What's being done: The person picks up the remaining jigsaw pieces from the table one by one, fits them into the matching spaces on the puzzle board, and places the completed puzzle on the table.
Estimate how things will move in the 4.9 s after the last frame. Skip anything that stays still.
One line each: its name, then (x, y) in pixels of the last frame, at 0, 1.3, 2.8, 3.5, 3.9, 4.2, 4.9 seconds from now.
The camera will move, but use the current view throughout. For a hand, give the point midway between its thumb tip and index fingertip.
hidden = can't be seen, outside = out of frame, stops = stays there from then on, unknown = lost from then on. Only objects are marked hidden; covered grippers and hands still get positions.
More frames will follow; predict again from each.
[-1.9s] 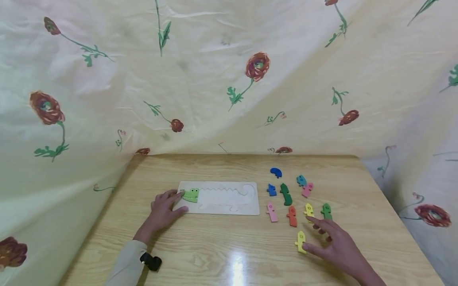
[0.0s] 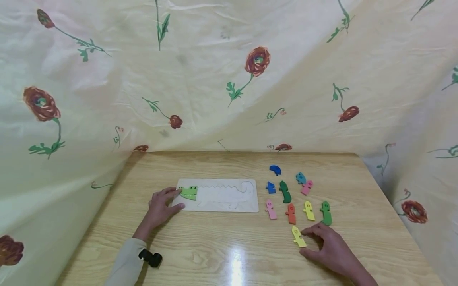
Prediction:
yellow puzzle piece: (298, 237) (299, 238) (300, 238) (293, 219) (281, 208) (269, 199) (247, 187)
right hand: (305, 242) (302, 239) (304, 240) (298, 221) (287, 210) (275, 202) (252, 190)

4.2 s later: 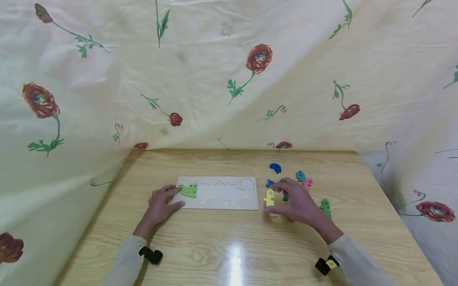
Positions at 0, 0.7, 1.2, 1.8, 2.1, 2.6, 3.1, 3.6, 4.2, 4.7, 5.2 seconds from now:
yellow puzzle piece: (270, 198) (248, 186) (233, 181) (216, 183) (209, 185) (204, 188) (201, 189) stops
right hand: (275, 200) (253, 188) (238, 183) (220, 186) (214, 188) (209, 190) (207, 191) stops

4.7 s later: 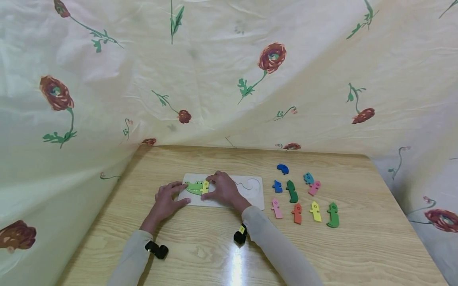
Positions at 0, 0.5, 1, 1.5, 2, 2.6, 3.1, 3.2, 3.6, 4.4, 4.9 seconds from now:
right hand: (210, 189) (210, 190) (218, 183) (238, 175) (282, 175) (326, 192) (341, 205) (342, 207) (344, 212) (340, 215) (339, 215)

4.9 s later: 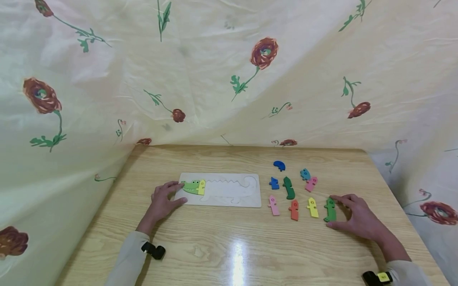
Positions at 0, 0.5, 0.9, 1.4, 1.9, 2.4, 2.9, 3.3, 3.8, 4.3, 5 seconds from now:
green leg-shaped puzzle piece: (331, 210) (331, 210) (330, 207) (316, 195) (290, 188) (267, 178) (247, 173) (233, 172) (223, 178) (214, 182) (208, 186)
right hand: (336, 211) (337, 212) (336, 208) (322, 197) (296, 188) (273, 180) (253, 174) (239, 173) (228, 179) (220, 183) (213, 187)

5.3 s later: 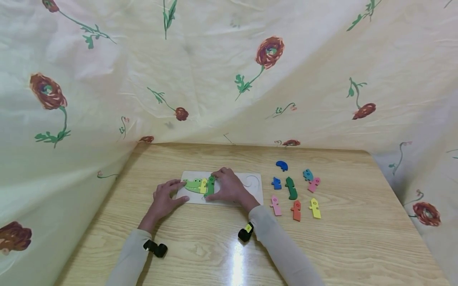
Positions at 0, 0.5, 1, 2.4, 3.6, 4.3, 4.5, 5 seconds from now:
right hand: (215, 187) (215, 189) (214, 188) (215, 187) (237, 181) (286, 186) (303, 189) (325, 199)

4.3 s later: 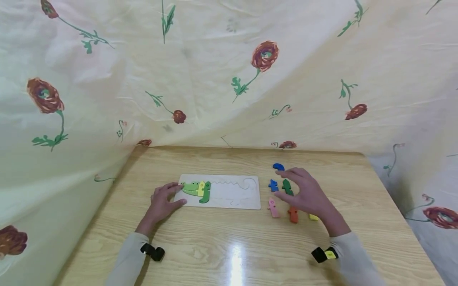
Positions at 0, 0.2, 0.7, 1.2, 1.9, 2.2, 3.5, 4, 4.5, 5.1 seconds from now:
yellow puzzle piece: (313, 217) (313, 217) (313, 217) (313, 217) (313, 217) (313, 217) (311, 205) (302, 196) (286, 186) (263, 178)
right hand: (284, 184) (300, 186) (321, 196) (321, 204) (319, 208) (319, 209) (319, 208) (310, 199) (293, 191) (271, 181)

